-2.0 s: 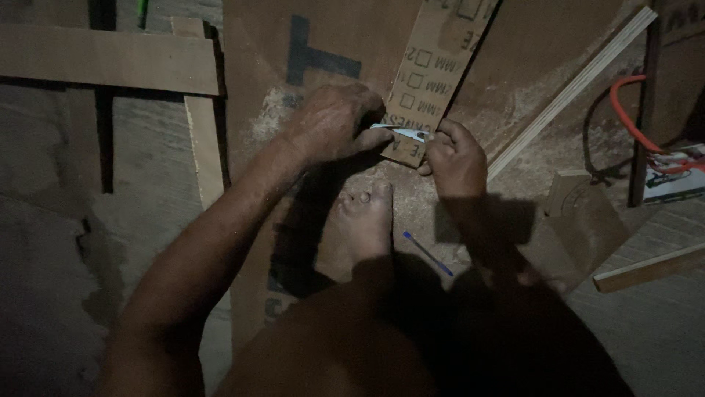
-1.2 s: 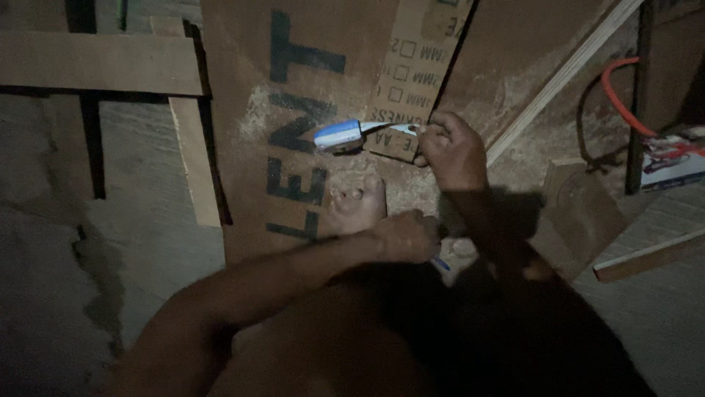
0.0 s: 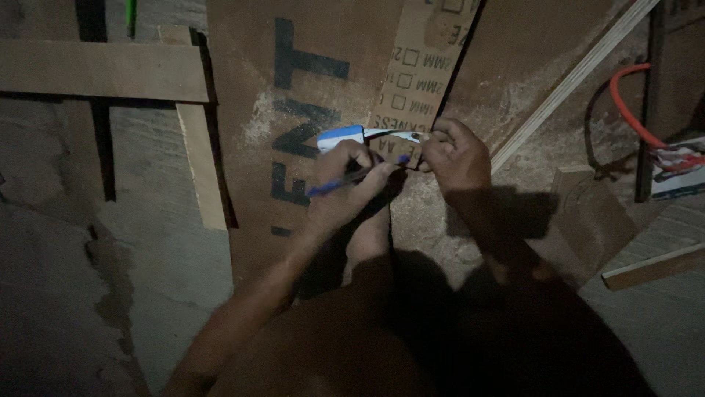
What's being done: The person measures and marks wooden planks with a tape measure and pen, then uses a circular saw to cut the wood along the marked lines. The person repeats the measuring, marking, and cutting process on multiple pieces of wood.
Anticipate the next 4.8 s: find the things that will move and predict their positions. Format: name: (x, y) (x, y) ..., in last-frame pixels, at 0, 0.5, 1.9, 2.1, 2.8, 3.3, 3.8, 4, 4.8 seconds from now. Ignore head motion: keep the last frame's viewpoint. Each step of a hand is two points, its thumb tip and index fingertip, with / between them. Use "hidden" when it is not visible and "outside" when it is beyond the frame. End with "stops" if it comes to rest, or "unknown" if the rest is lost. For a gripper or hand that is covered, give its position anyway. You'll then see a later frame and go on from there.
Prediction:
blue ballpoint pen: (358, 175) (369, 184) (370, 182) (370, 183) (369, 183) (370, 181) (369, 183) (370, 179) (364, 179)
left hand: (386, 166)/(369, 167) (398, 187)/(391, 172) (394, 160)/(390, 154) (394, 160)/(389, 154) stops

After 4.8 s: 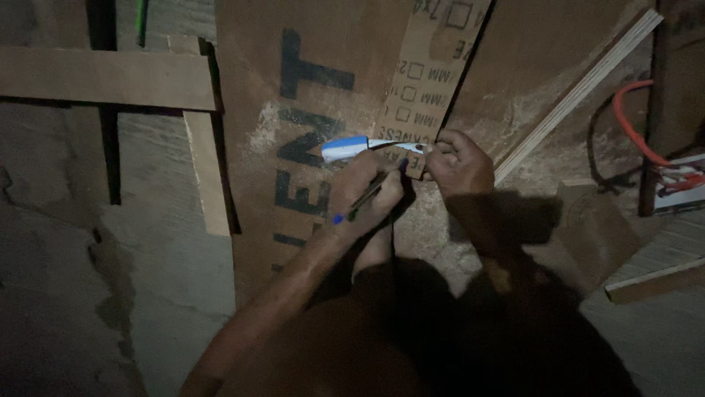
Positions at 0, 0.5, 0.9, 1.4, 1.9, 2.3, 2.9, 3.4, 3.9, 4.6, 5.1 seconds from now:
blue and white tape measure: (345, 148) (380, 137) outside outside outside outside outside outside outside outside outside
blue ballpoint pen: (370, 192) (359, 150) outside outside outside outside outside outside outside outside outside
short plywood strip with printed text: (432, 79) (446, 23) (446, 23) (445, 22) (450, 32) (450, 30) (447, 33) (449, 37) (446, 30) stops
left hand: (395, 175)/(391, 167) (380, 137)/(376, 118) outside outside outside outside outside outside outside outside outside
right hand: (427, 146)/(429, 134) (425, 146)/(442, 110) (468, 20)/outside outside outside outside outside outside outside stops

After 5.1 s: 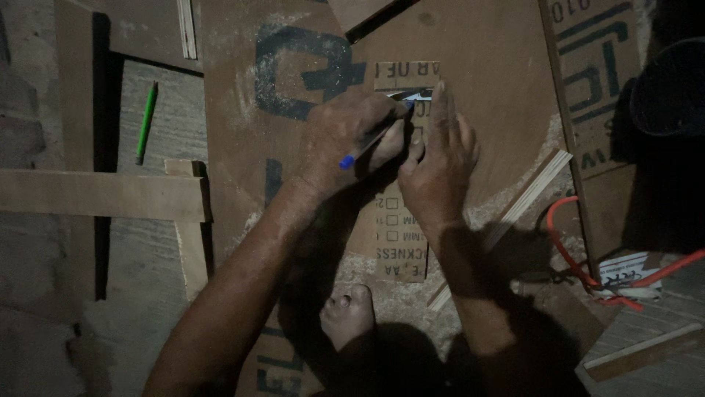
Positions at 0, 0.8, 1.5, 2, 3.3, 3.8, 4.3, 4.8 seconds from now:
blue and white tape measure: (397, 95) (398, 93) (396, 95) (397, 92) (259, 354) stops
blue ballpoint pen: (379, 132) (377, 134) (375, 137) (373, 133) (138, 298) (116, 145) (110, 224) (77, 244)
short plywood strip with printed text: (401, 171) (401, 170) (400, 171) (399, 170) (403, 172) (380, 145) (300, 138) (313, 146)
long wooden T-square: (97, 194) (97, 194) (97, 194) (97, 194) (97, 194) (97, 194) (30, 216) (6, 230)
left hand: (408, 126)/(391, 111) (404, 127)/(390, 116) (407, 124)/(390, 112) (405, 124)/(390, 114) (141, 251)/(130, 238) (121, 139)/(61, 137) (129, 204)/(73, 217) (77, 226)/(68, 226)
right hand: (414, 141)/(441, 88) (414, 139)/(442, 87) (416, 138)/(442, 86) (413, 136)/(442, 86) (385, 204)/(445, 142) (363, 218)/(410, 146) (328, 204)/(327, 129) (346, 214)/(371, 129)

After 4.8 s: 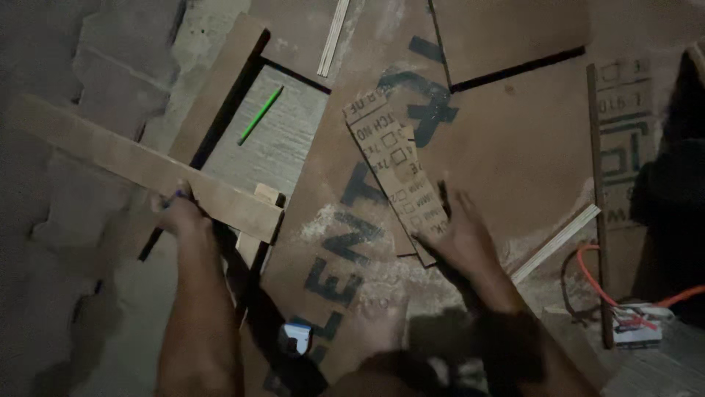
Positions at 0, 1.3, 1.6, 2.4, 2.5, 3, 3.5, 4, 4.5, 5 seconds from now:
blue ballpoint pen: (171, 200) (336, 207) (340, 214) (347, 220) stops
long wooden T-square: (149, 169) (381, 138) (391, 132) (421, 153) (420, 155) (412, 156) (413, 157) (411, 158) (415, 158) (389, 157)
left hand: (180, 185)/(169, 184) (371, 186)/(358, 174) (375, 192)/(363, 178) (381, 201)/(365, 185) stops
right hand: (412, 235)/(448, 177) (455, 261)/(445, 248) (448, 259)/(441, 247) (447, 259)/(441, 244) (441, 261)/(438, 246) (430, 261)/(435, 244) (432, 263)/(432, 246) (431, 264)/(431, 247) (429, 264)/(431, 250) (417, 273)/(430, 245)

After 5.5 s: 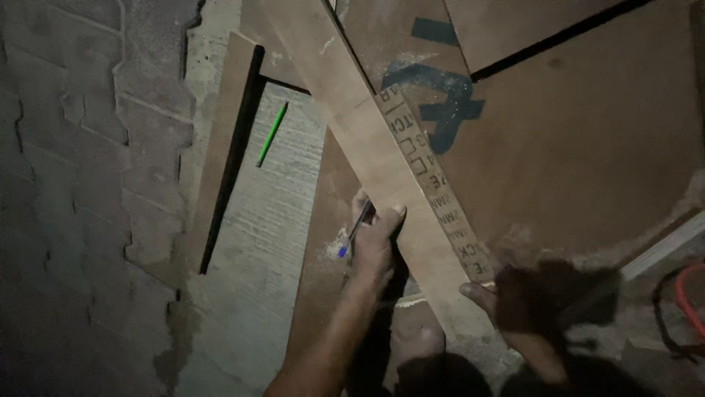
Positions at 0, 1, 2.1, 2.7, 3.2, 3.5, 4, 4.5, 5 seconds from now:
blue ballpoint pen: (356, 228) (351, 220) (316, 164) (318, 164) (316, 161) (315, 167) (315, 255) (302, 156) (305, 158)
left hand: (399, 210)/(383, 185) (389, 196)/(380, 172) (340, 125)/(341, 108) (341, 125)/(337, 111) (339, 125)/(338, 105) (335, 129)/(334, 116) (314, 228)/(311, 213) (331, 119)/(322, 119) (333, 117)/(318, 117)
right hand: (465, 289)/(485, 260) (475, 304)/(468, 291) (477, 310)/(469, 283) (473, 289)/(471, 280) (471, 295)/(466, 284) (465, 299)/(464, 276) (466, 281)/(482, 245) (469, 287)/(486, 252) (466, 294)/(490, 260)

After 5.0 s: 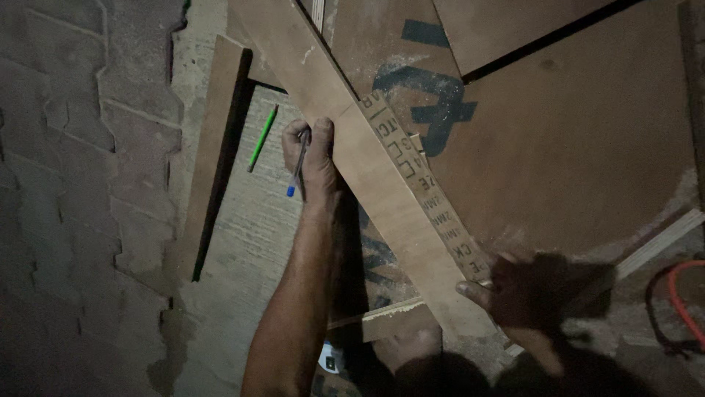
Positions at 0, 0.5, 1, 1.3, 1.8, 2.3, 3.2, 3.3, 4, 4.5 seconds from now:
blue ballpoint pen: (298, 164) (299, 164) (298, 164) (289, 173) (255, 232) stops
short plywood strip with printed text: (424, 185) (424, 183) (424, 185) (425, 186) (452, 176) (453, 179) (467, 186) (464, 188) (436, 233) (436, 233)
long wooden T-square: (360, 158) (360, 157) (360, 158) (356, 158) (368, 142) (365, 141) (372, 141) (371, 147) (357, 152) (370, 195)
left hand: (325, 123)/(310, 123) (325, 123)/(312, 124) (326, 125)/(311, 125) (319, 134)/(305, 129) (378, 224)/(346, 175) (436, 238)/(390, 143) (439, 248)/(386, 146) (436, 251)/(386, 148) (416, 242)/(365, 151) (411, 252)/(388, 188)
right hand: (462, 293)/(484, 258) (461, 287)/(480, 253) (459, 290)/(480, 273) (454, 282)/(477, 257) (467, 275)/(480, 236) (471, 274)/(483, 236) (472, 280)/(487, 229) (468, 287)/(489, 233) (631, 351)/(621, 332) outside

